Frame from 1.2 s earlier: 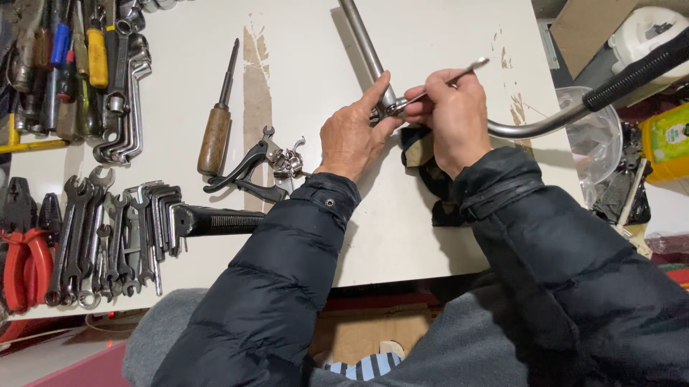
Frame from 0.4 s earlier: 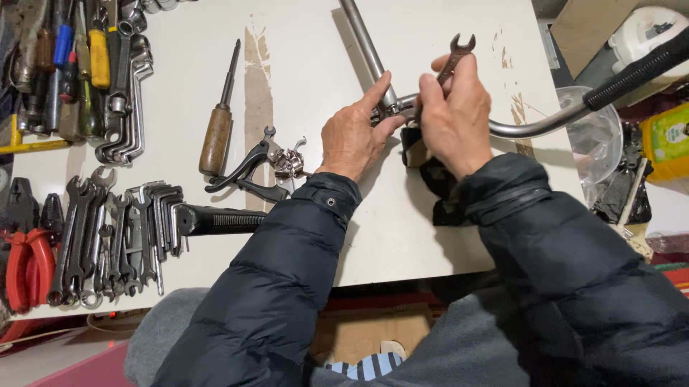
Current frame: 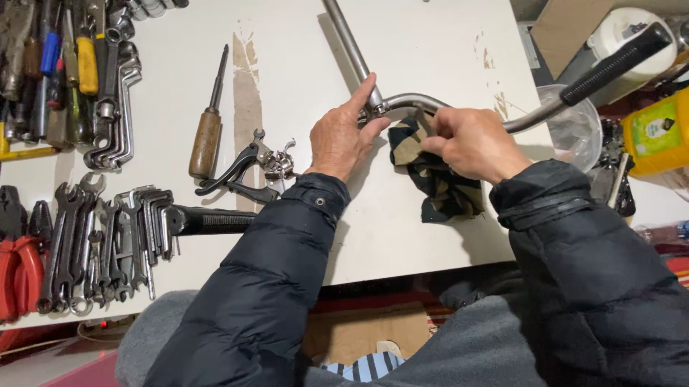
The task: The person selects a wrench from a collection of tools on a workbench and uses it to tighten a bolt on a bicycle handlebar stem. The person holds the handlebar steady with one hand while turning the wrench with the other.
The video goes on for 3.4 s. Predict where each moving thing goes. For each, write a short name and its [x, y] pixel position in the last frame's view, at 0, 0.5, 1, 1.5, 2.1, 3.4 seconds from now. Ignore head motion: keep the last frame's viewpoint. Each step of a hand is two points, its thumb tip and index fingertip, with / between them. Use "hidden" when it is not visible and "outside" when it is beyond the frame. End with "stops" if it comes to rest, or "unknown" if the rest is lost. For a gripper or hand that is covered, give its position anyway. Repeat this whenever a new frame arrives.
left hand: [387, 122]/[372, 77] [382, 128]/[375, 76] [378, 135]/[379, 80] [361, 146]/[367, 89] [363, 164]/[361, 122] outside
right hand: [422, 142]/[440, 146] [432, 133]/[434, 133] [385, 126]/[393, 120] [379, 124]/[395, 127] [383, 118]/[392, 128] [386, 106]/[390, 122]

